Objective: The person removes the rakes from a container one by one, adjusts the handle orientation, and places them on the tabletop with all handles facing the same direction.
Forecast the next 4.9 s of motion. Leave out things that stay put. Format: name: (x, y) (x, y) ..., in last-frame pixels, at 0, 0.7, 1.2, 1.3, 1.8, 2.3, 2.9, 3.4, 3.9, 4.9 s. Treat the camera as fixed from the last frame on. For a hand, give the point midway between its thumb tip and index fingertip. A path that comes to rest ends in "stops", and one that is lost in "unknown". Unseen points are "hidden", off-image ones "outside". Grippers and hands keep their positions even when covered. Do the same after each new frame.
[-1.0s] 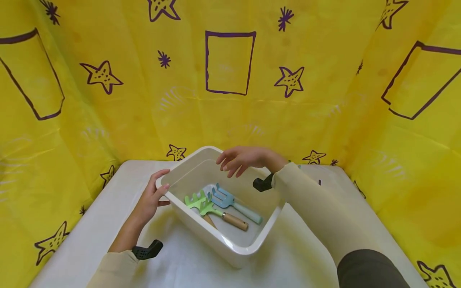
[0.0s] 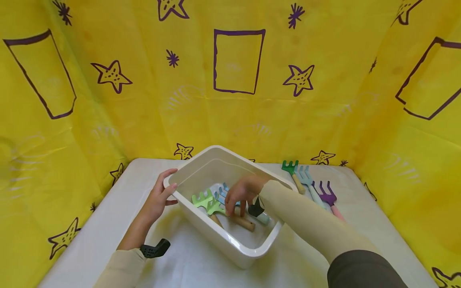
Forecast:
light green rake with wooden handle: (230, 215) (227, 209) (226, 219) (226, 219) (223, 217) (222, 219) (227, 215) (220, 191) (224, 170) (281, 150)
right hand: (225, 216) (228, 212) (228, 217) (227, 222) (223, 216) (221, 225) (221, 221) (218, 194) (222, 174) (279, 154)

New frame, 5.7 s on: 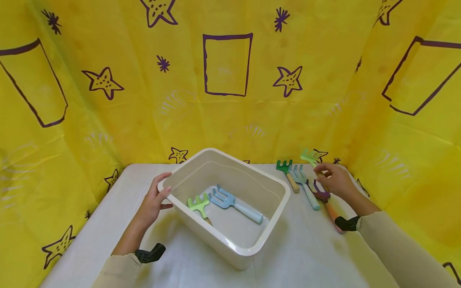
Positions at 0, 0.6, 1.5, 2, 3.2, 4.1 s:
light green rake with wooden handle: (317, 167) (340, 184) (343, 200) (343, 201) (328, 180) (326, 179)
right hand: (315, 175) (335, 192) (344, 210) (350, 216) (339, 196) (336, 183)

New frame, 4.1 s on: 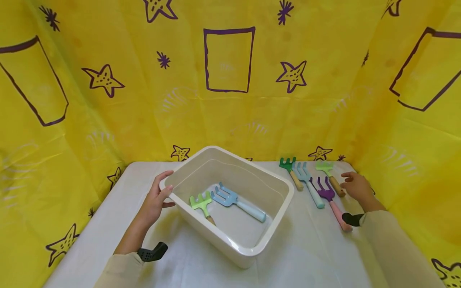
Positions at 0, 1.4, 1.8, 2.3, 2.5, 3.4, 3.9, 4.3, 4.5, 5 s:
light green rake with wooden handle: (207, 216) (207, 216) (207, 216) (207, 216) (207, 216) (208, 216) (214, 215) (212, 209) (215, 206) (216, 204)
right hand: (341, 181) (244, 137) (218, 156) (199, 181) (203, 185) (202, 228) (210, 226) (209, 214) (209, 207) (213, 208)

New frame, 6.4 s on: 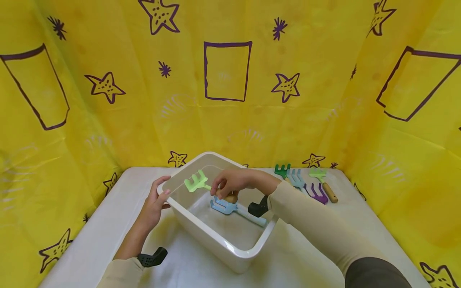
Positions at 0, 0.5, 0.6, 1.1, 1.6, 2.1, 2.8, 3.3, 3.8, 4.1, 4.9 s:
light green rake with wooden handle: (212, 190) (229, 170) (234, 165) (261, 154) (291, 161) (315, 174) (344, 191) (351, 201) (350, 198) stops
right hand: (213, 199) (230, 180) (235, 176) (262, 164) (291, 171) (315, 183) (342, 198) (354, 209) (355, 209) (356, 208) (343, 162)

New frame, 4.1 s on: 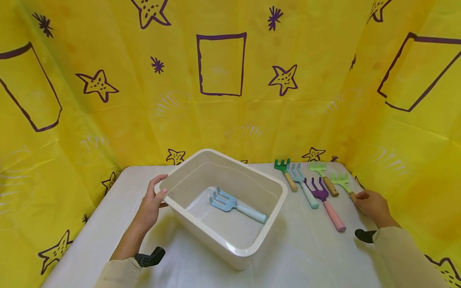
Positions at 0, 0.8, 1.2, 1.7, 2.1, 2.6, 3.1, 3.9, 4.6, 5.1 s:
light blue rake: (238, 206) (238, 206) (238, 206) (238, 206) (238, 206) (238, 206) (238, 206) (235, 207) (226, 216) (220, 210)
right hand: (357, 202) (343, 156) (315, 141) (268, 131) (234, 140) (207, 166) (206, 187) (220, 208) (215, 222) (209, 214)

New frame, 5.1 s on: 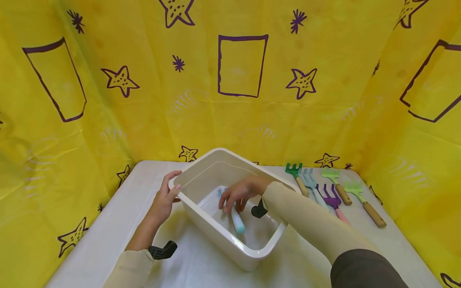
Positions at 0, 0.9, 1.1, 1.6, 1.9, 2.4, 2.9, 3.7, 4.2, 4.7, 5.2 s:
light blue rake: (232, 210) (230, 192) (232, 186) (248, 166) (267, 159) (293, 162) (306, 175) (312, 202) (319, 218) (314, 227) (313, 227)
right hand: (221, 213) (226, 195) (228, 188) (247, 170) (266, 162) (292, 165) (308, 178) (313, 207) (320, 224) (313, 232) (312, 232)

